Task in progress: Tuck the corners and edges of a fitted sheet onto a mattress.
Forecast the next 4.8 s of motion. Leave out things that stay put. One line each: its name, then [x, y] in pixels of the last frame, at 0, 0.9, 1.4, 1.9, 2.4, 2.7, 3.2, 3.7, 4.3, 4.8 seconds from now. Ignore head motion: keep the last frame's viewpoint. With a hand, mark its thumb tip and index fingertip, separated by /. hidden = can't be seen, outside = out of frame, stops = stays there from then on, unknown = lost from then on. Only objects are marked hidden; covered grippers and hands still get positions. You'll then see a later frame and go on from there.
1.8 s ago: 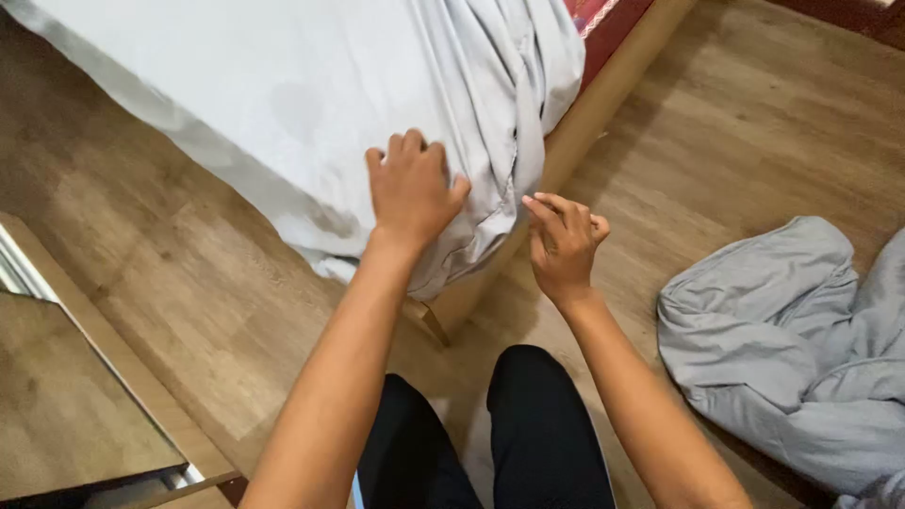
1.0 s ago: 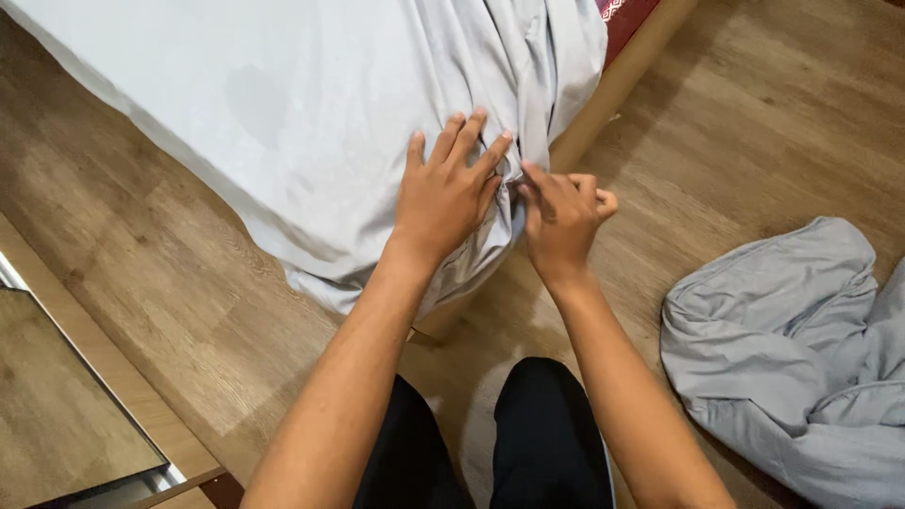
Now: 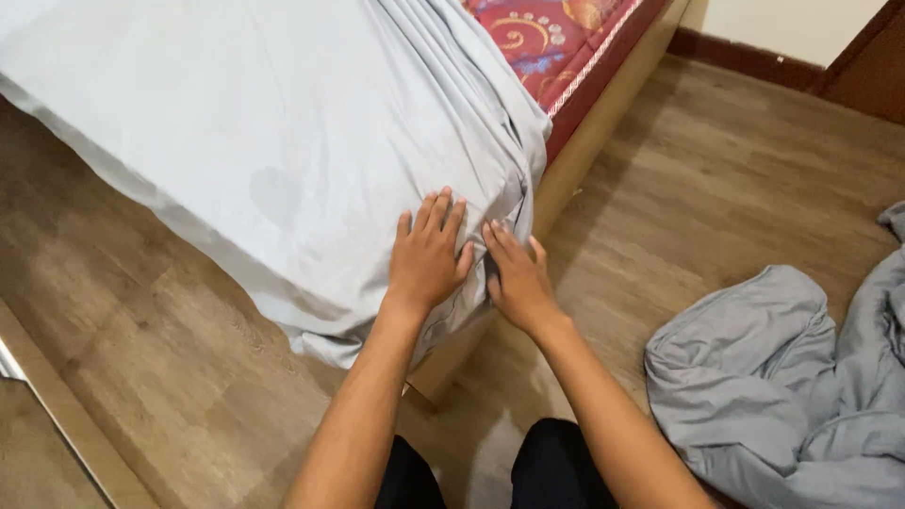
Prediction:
light gray fitted sheet: [311, 134] [315, 121] [299, 134] [317, 129] [300, 144] [301, 148] [344, 156] [356, 167] [360, 154] [369, 139]
left hand: [469, 246]/[459, 200] [467, 244]/[461, 204] [467, 241]/[457, 197] [444, 250]/[432, 228] [439, 278]/[438, 266] [445, 286]/[439, 268] [444, 287]/[434, 257] [442, 285]/[427, 261] [450, 282]/[435, 254] [465, 227]/[451, 187]
right hand: [492, 277]/[486, 227] [483, 242]/[480, 229] [507, 257]/[493, 252] [474, 265]/[466, 235] [472, 267]/[458, 266] [451, 278]/[442, 246] [463, 273]/[465, 229] [491, 266]/[481, 262] [501, 282]/[490, 267] [474, 231]/[463, 200]

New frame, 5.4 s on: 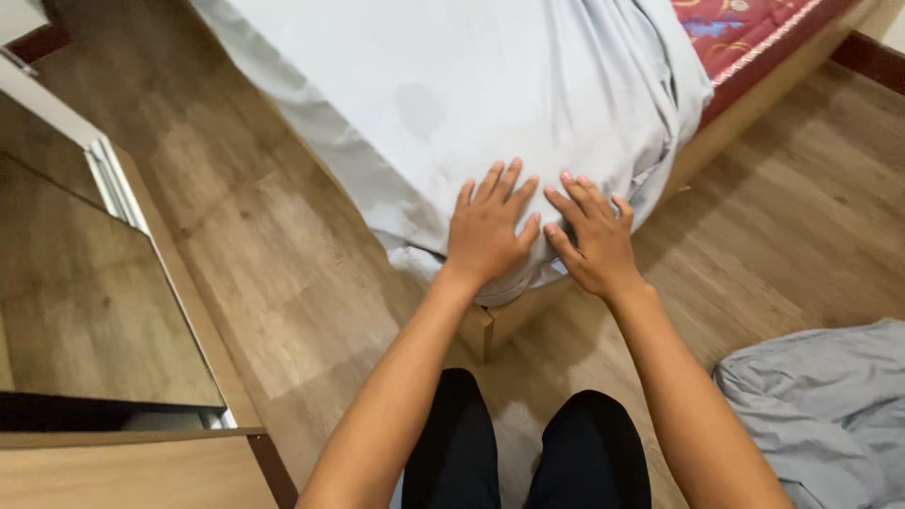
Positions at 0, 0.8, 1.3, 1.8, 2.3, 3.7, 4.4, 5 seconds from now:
light gray fitted sheet: [460, 99] [438, 130] [438, 130] [438, 130] [438, 130] [464, 36] outside outside
left hand: [536, 218]/[535, 177] [487, 189]/[482, 150] [480, 201]/[479, 161] [474, 239]/[475, 202] [479, 237]/[481, 201] [490, 234]/[486, 207] [592, 136]/[589, 110] [601, 117]/[588, 113]
right hand: [549, 229]/[548, 190] [511, 183]/[521, 142] [500, 207]/[511, 168] [494, 241]/[508, 207] [501, 239]/[515, 206] [510, 187]/[516, 157] [639, 129]/[646, 120] [606, 145]/[604, 137]

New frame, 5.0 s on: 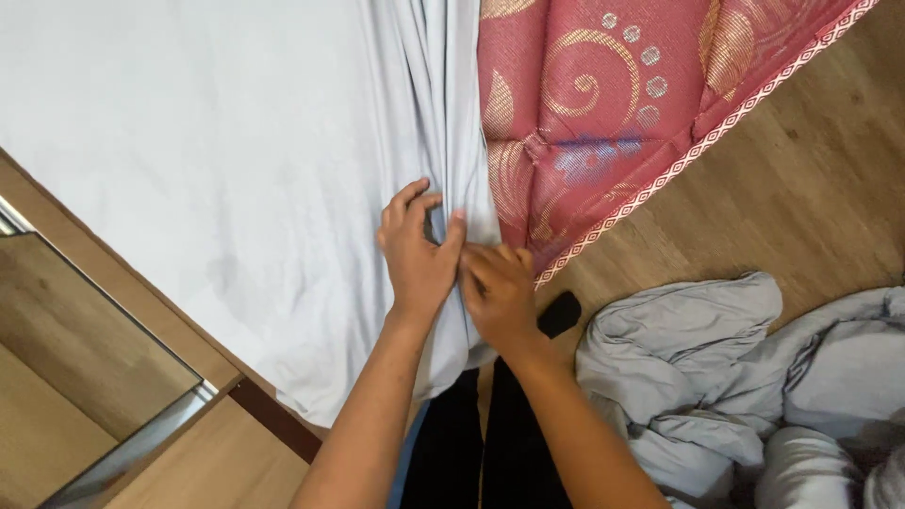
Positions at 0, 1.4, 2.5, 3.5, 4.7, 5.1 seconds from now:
light gray fitted sheet: [283, 156] [331, 179] [314, 208] [310, 213] [290, 289] [306, 298]
left hand: [460, 215]/[439, 199] [480, 261]/[466, 217] [478, 271]/[464, 226] [437, 313]/[427, 272] [233, 442]/[222, 427] [198, 421]/[169, 405]
right hand: [466, 266]/[463, 252] [555, 250]/[575, 230] [558, 255]/[527, 238] [558, 266]/[540, 258] [332, 402]/[319, 387] [256, 426]/[238, 399]

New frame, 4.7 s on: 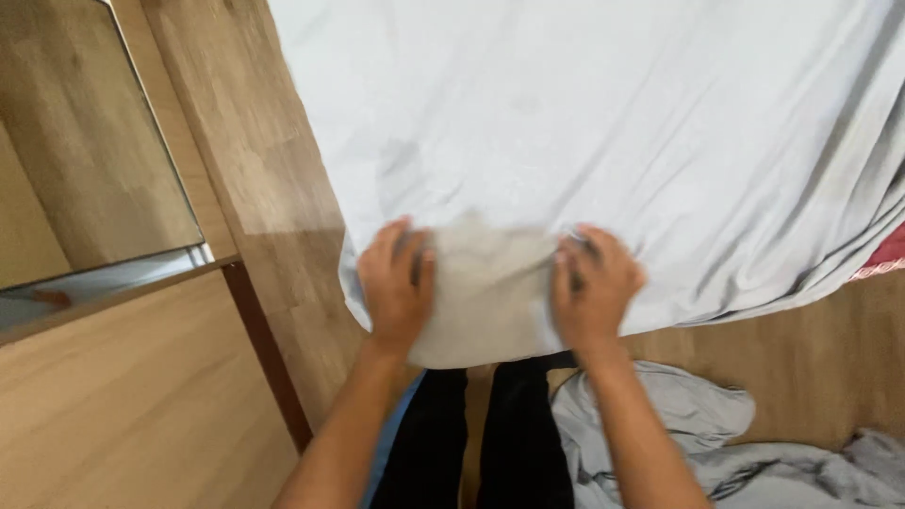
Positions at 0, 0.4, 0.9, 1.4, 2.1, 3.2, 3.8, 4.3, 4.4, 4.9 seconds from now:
light gray fitted sheet: [566, 148] [562, 164] [557, 168] [545, 141] [505, 97] outside outside outside outside outside
left hand: [434, 255]/[428, 237] [397, 223]/[369, 196] [378, 226]/[374, 236] [398, 225]/[395, 201] [539, 233]/[541, 184] [659, 168]/[654, 105] [697, 131]/[681, 107] [828, 86]/[804, 65] [817, 81]/[798, 64] [746, 61]/[734, 56]
right hand: [559, 258]/[562, 239] [446, 254]/[449, 221] [454, 252]/[454, 226] [503, 233]/[513, 201] [632, 204]/[662, 161] [728, 173]/[748, 109] [784, 119]/[780, 83] [842, 88]/[857, 55] [841, 87]/[856, 55] [846, 61]/[854, 35]

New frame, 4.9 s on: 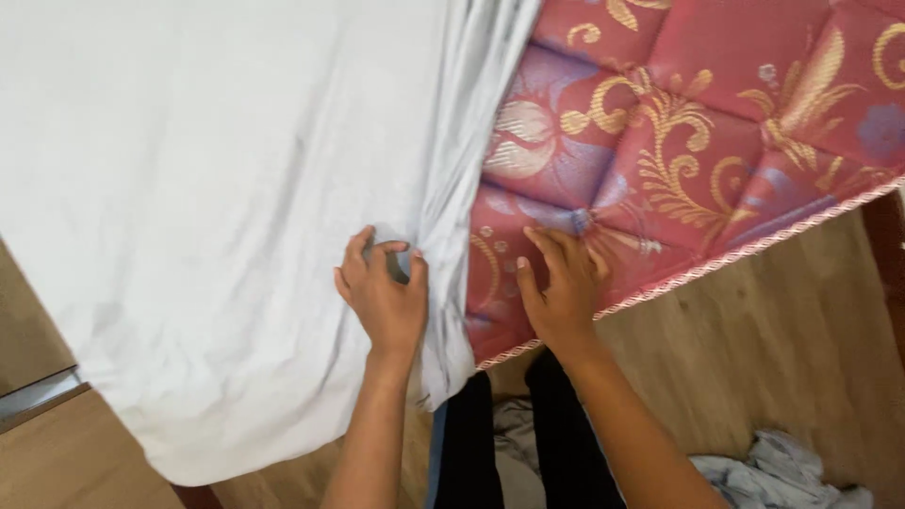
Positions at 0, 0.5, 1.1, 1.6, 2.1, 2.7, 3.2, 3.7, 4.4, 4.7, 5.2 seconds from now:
light gray fitted sheet: [247, 198] [267, 207] [310, 232] [280, 242] [266, 248] [229, 247] [218, 258] [230, 251] [254, 252] [264, 245] [287, 246]
left hand: [418, 256]/[405, 251] [485, 310]/[480, 301] [450, 292]/[435, 265] [491, 325]/[489, 323] [398, 306]/[383, 282] [390, 310]/[388, 298] [409, 318]/[399, 289] [408, 321]/[398, 290] [427, 279]/[415, 234] [418, 281]/[411, 235] [415, 290]/[408, 245]
right hand: [520, 260]/[529, 227] [511, 242]/[517, 215] [538, 303]/[556, 273] [572, 297]/[558, 293] [443, 304]/[440, 274] [464, 295]/[448, 277] [490, 275]/[497, 253] [556, 317]/[562, 295] [513, 254]/[498, 248] [569, 274]/[550, 269] [516, 282]/[515, 251]

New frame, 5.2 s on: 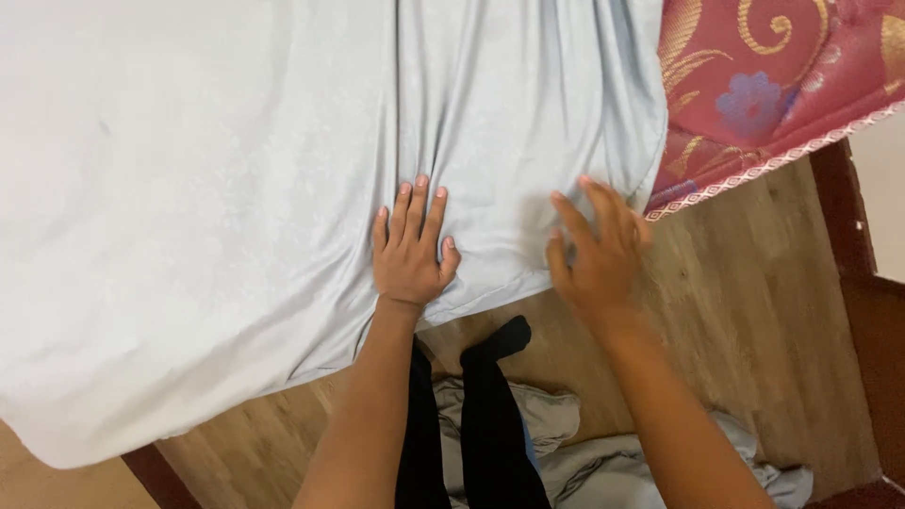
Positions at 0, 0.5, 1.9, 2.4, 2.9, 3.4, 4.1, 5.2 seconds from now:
light gray fitted sheet: [311, 184] [311, 197] [336, 153] [306, 168] [276, 155] [281, 156] [269, 182] [249, 160]
left hand: [446, 239]/[439, 189] [442, 246]/[437, 198] [446, 257]/[446, 208] [466, 213]/[441, 196] [487, 217]/[485, 210] [361, 293]/[339, 277] [350, 338]/[347, 333] [300, 335]/[311, 335]
right hand: [556, 233]/[556, 196] [501, 197]/[498, 146] [530, 208]/[516, 165] [511, 154]/[480, 121] [552, 145]/[543, 144] [449, 256]/[428, 226] [423, 278]/[412, 284] [350, 315]/[314, 313]

